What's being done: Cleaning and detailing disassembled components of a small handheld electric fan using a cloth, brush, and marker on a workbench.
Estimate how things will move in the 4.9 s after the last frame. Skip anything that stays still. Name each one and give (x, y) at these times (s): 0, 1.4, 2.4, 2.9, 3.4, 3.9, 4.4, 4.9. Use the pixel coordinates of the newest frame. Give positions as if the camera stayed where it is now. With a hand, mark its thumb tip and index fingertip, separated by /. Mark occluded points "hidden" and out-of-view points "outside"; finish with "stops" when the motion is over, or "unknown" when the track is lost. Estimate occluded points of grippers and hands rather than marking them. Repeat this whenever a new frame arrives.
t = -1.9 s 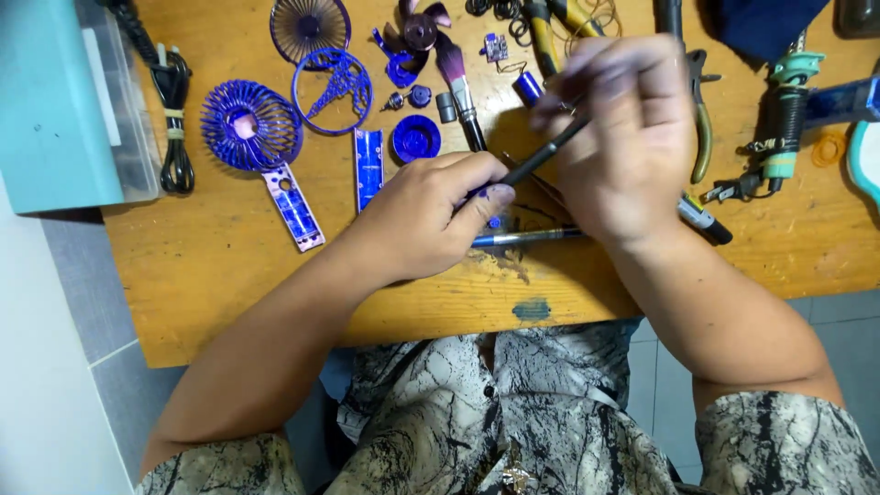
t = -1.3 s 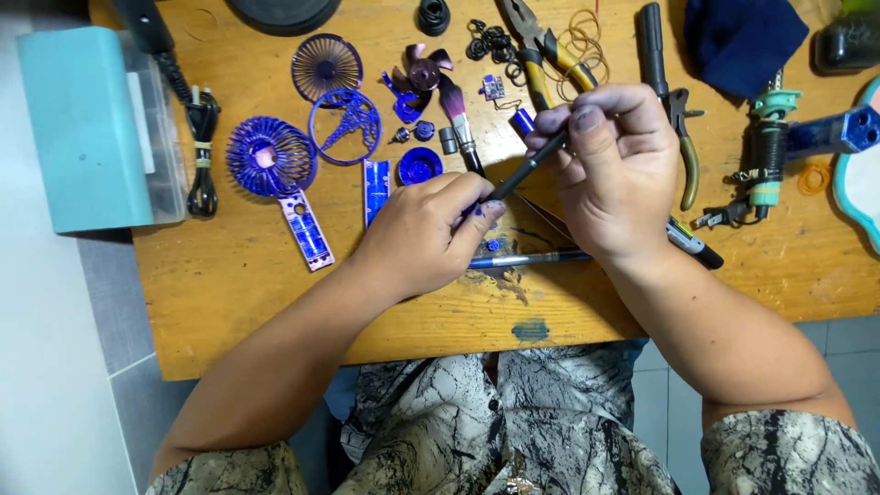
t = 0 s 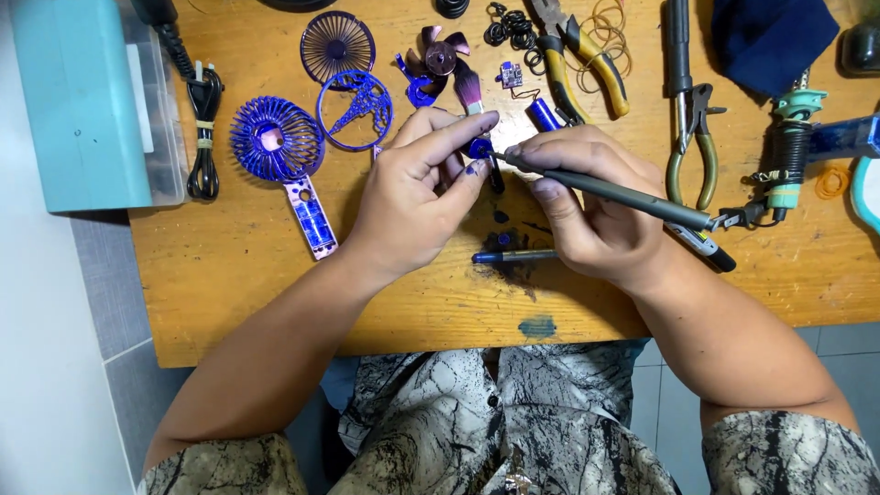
small blue plastic motor housing: (478, 146) (476, 144) (476, 144) (476, 138) (458, 121) (433, 93) (430, 106) (433, 122)
slim dark grey screwdriver: (605, 190) (595, 205) (601, 194) (596, 165) (604, 114) (567, 119) (557, 138) (554, 144)
left hand: (483, 167)/(495, 115) (484, 161)/(485, 120) (485, 160)/(484, 120) (484, 157)/(484, 117) (469, 145)/(449, 86) (442, 119)/(422, 61) (434, 125)/(433, 68) (439, 134)/(450, 70)
right hand: (536, 177)/(528, 155) (522, 181)/(518, 163) (527, 174)/(520, 158) (614, 141)/(571, 131) (677, 96)/(641, 97) (583, 137)/(602, 114) (559, 149)/(576, 131) (563, 155)/(558, 140)

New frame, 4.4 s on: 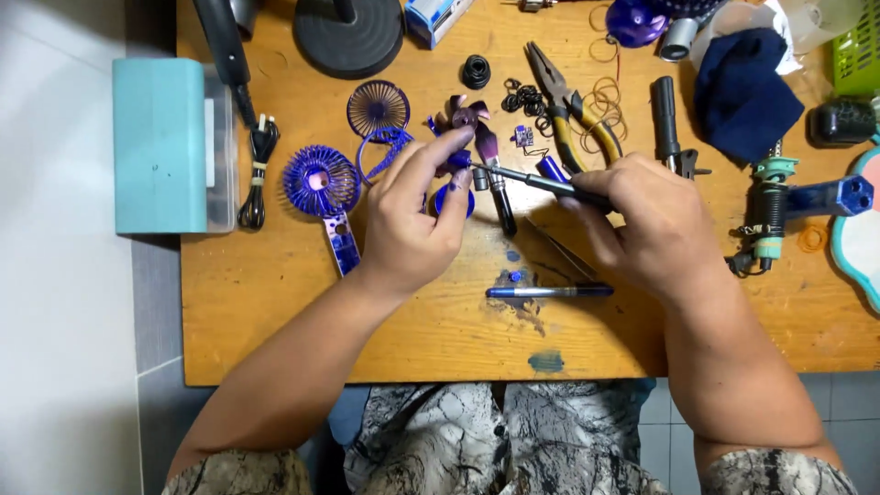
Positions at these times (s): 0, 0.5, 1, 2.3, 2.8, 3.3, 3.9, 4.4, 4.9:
slim dark grey screwdriver: (564, 190) (561, 195) (563, 196) (556, 203) (544, 211) (544, 216) (537, 223) (542, 215) (540, 214)
left hand: (461, 175)/(464, 131) (465, 182)/(478, 132) (468, 175)/(473, 148) (475, 175)/(480, 147) (471, 172)/(462, 138) (469, 175)/(464, 151) (463, 176)/(461, 159) (465, 172)/(478, 173) (471, 173)/(481, 179)
right hand: (566, 199)/(580, 185) (569, 204)/(564, 192) (569, 203)/(567, 193) (552, 209)/(548, 191) (542, 217)/(534, 200) (542, 223)/(535, 205) (532, 229)/(529, 207) (539, 219)/(537, 207) (541, 218)/(539, 211)

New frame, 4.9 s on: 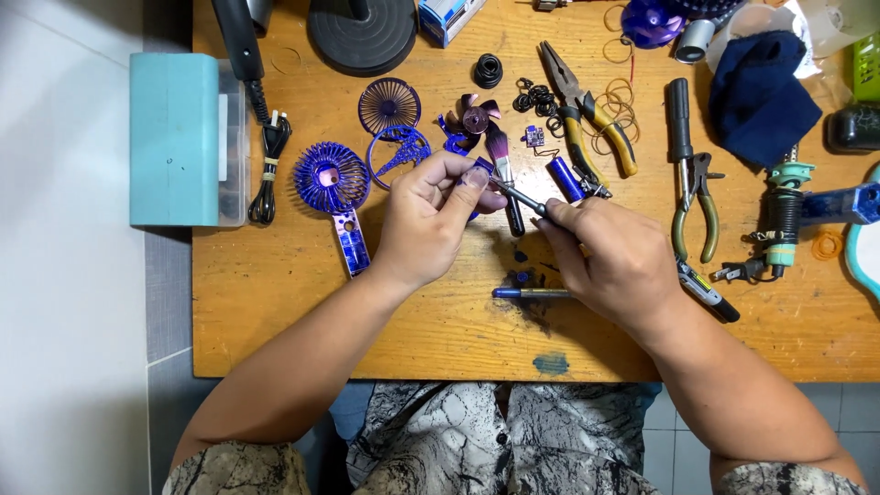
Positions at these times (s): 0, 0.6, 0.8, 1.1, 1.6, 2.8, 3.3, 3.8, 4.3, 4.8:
slim dark grey screwdriver: (550, 214) (564, 220) (557, 218) (567, 219) (559, 220) (552, 214) (543, 226) (534, 230) stops
left hand: (482, 171)/(492, 178) (487, 175)/(495, 180) (488, 173)/(495, 178) (491, 177)/(499, 184) (490, 173)/(498, 182) (464, 170)/(490, 169) (466, 173)/(487, 178) (464, 174)/(489, 186) (467, 177)/(485, 195) (470, 178)/(489, 193)
right hand: (551, 219)/(549, 212) (550, 219)/(549, 207) (549, 221)/(548, 209) (554, 220)/(552, 208) (549, 219)/(543, 207) (551, 221)/(540, 204) (547, 233)/(537, 215) (539, 240)/(535, 228) stops

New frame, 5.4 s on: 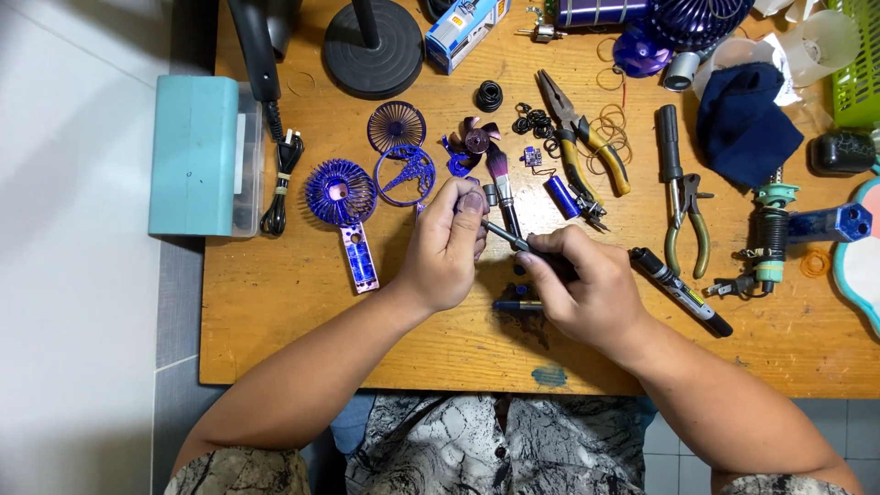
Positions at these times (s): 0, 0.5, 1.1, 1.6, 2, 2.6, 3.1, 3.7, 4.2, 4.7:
small blue plastic motor housing: hidden hidden hidden hidden (479, 200) (479, 208) (484, 189) (504, 218) (507, 253) hidden
slim dark grey screwdriver: (539, 254) (541, 251) (557, 240) (559, 239) (557, 248) (561, 245) (559, 225) (620, 213) (576, 255) (522, 253)
left hand: (474, 196)/(491, 214) (473, 195)/(493, 210) (477, 193)/(508, 184) (483, 189)/(507, 192) (487, 204)/(506, 203) (492, 214)/(514, 200) (489, 197)/(507, 170) (511, 229)/(532, 216) (504, 261)/(524, 247) (482, 275)/(499, 252)
right hand: (527, 255)/(530, 244) (531, 255)/(534, 245) (546, 240)/(542, 227) (546, 243)/(544, 229) (547, 252)/(545, 240) (547, 246)/(546, 226) (563, 229)/(558, 218) (647, 211)/(652, 201) (580, 258)/(575, 242) (525, 262)/(512, 239)

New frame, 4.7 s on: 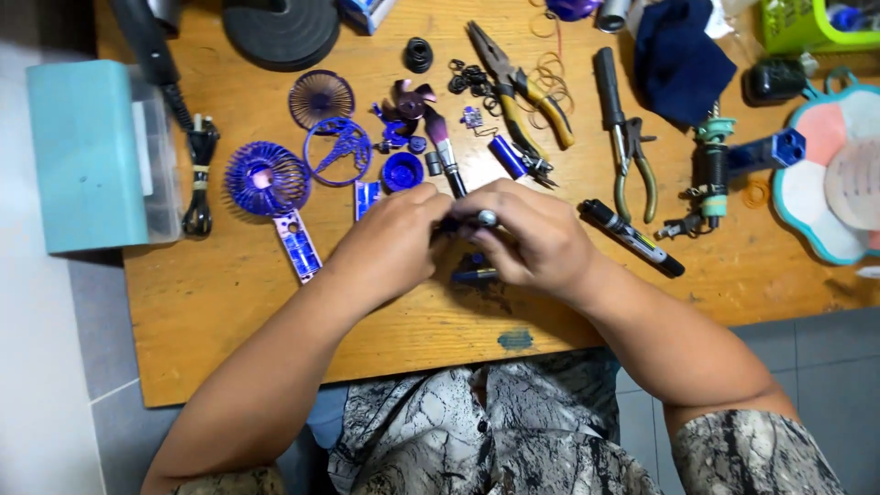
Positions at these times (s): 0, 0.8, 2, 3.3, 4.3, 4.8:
slim dark grey screwdriver: (470, 221) (458, 217) (439, 219) (475, 201) (473, 203) (475, 213)
blue hexagonal metal block: (766, 153) (766, 153) hidden hidden (696, 125) (635, 164)
navy blue cloth: (681, 60) (681, 60) (736, 107) (648, 100) stops
left hand: (435, 250)/(449, 223) (452, 233)/(464, 221) (453, 235)/(449, 233) (456, 232)/(465, 223) (455, 230)/(463, 233) (455, 233)/(471, 228)
right hand: (471, 230)/(455, 208) (542, 203)/(537, 180) (716, 124)/(686, 89) unknown

